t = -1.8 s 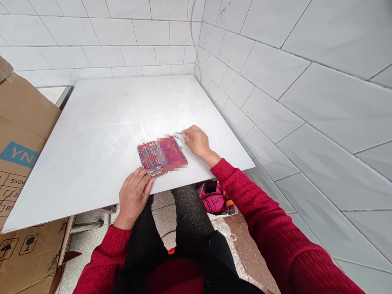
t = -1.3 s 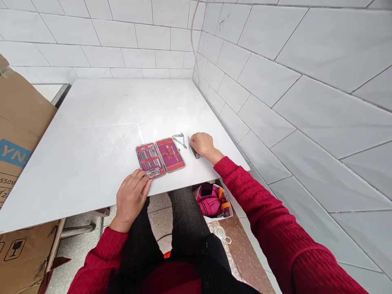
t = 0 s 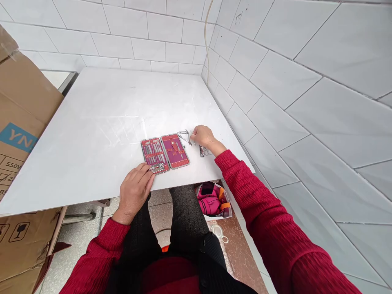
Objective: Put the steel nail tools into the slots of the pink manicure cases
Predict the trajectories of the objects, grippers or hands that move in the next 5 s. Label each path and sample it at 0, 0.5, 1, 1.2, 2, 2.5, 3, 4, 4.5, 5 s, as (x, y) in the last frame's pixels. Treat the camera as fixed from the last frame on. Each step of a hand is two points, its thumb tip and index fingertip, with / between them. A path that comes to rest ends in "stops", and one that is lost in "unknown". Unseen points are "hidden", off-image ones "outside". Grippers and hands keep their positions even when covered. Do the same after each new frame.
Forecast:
slim steel nail pick: (191, 136) (183, 139) (181, 141) (180, 141) (178, 145) stops
right hand: (194, 138)/(193, 140) (179, 140)/(177, 132) (181, 141)/(175, 134) (181, 141)/(175, 134) (180, 143)/(175, 139) (177, 143)/(177, 144) (177, 144)/(177, 145) (210, 145)/(208, 147) stops

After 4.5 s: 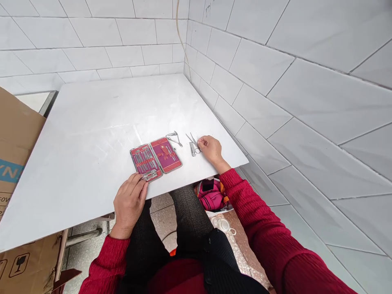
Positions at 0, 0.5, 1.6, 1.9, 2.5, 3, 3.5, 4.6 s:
flat steel tweezers: (189, 138) (189, 138) (186, 134) (173, 138) (169, 143) (170, 145) stops
right hand: (201, 143)/(199, 146) (201, 143)/(199, 145) (191, 136)/(189, 139) (169, 137)/(175, 139) (163, 142)/(169, 143) (168, 145)/(171, 147) (169, 148)/(172, 149) (178, 137)/(175, 135)

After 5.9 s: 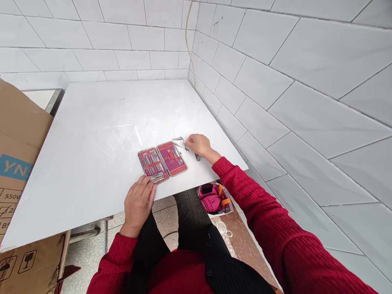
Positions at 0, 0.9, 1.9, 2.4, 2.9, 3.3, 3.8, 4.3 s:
steel cuticle nipper: (182, 145) (177, 154) (170, 164) (169, 166) (170, 166) (170, 154) (171, 142) (171, 141)
left hand: (153, 187)/(155, 184) (168, 168)/(163, 155) (164, 165)/(165, 164) (168, 164)/(166, 163) (168, 163)/(165, 162) (169, 151)/(166, 149) (170, 152)/(173, 151) (170, 150)/(171, 154)
right hand: (186, 143)/(189, 146) (182, 151)/(181, 154) (175, 160)/(173, 162) (174, 166)/(175, 168) (175, 167)/(173, 168) (171, 151)/(171, 152) (171, 132)/(171, 129) (170, 133)/(168, 130)

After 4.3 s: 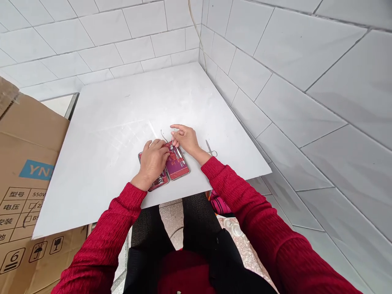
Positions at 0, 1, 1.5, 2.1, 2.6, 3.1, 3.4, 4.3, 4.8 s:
steel cuticle nipper: (169, 141) (173, 147) (173, 151) (172, 154) (169, 156) (169, 156) hidden hidden hidden
left hand: (168, 152)/(171, 155) (170, 151)/(173, 153) (169, 155)/(172, 154) (168, 157)/(172, 155) (163, 160)/(167, 158) (156, 171)/(162, 168) (167, 166)/(172, 162) (174, 164)/(175, 157) (173, 164)/(176, 158)
right hand: (169, 131)/(168, 128) (172, 138)/(168, 137) (171, 139)/(174, 149) (173, 142)/(171, 146) (183, 135)/(181, 135) (184, 135)/(183, 140) (183, 136)/(183, 141) (182, 141)/(183, 143) (181, 143)/(183, 143)

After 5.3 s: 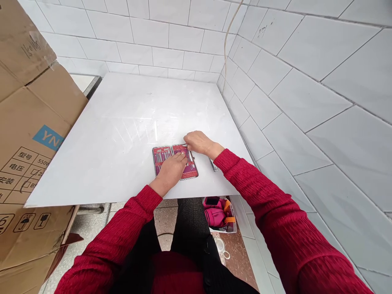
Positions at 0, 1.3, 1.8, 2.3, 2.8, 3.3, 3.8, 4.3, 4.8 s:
left hand: (184, 164)/(187, 160) (183, 164)/(188, 159) (183, 165)/(188, 159) (183, 165)/(188, 159) (183, 164)/(188, 159) (183, 165)/(188, 159) (183, 164)/(188, 159) (172, 170)/(177, 166) (160, 180)/(162, 175)
right hand: (190, 145)/(189, 145) (183, 145)/(181, 146) (181, 145)/(181, 147) (184, 144)/(181, 147) (188, 145)/(186, 148) (185, 146)/(183, 148) (186, 144)/(184, 146) (222, 158)/(222, 160) (215, 164)/(216, 166)

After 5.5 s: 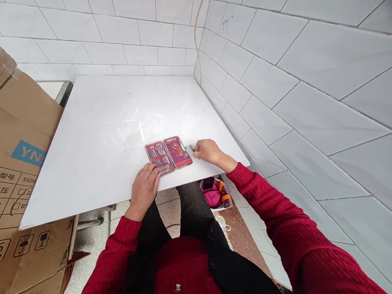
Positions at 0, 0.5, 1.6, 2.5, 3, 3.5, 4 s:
large steel nail clipper: (193, 149) (175, 158) (172, 153) stops
small steel scissors: (206, 145) (206, 145) (206, 145) (206, 145) (206, 146) (207, 149) (201, 152)
right hand: (196, 154)/(196, 154) (179, 163)/(181, 163) (174, 155)/(175, 156) (190, 149)/(190, 149) (209, 149)/(210, 150) (210, 153)/(211, 152) (206, 157)/(206, 163)

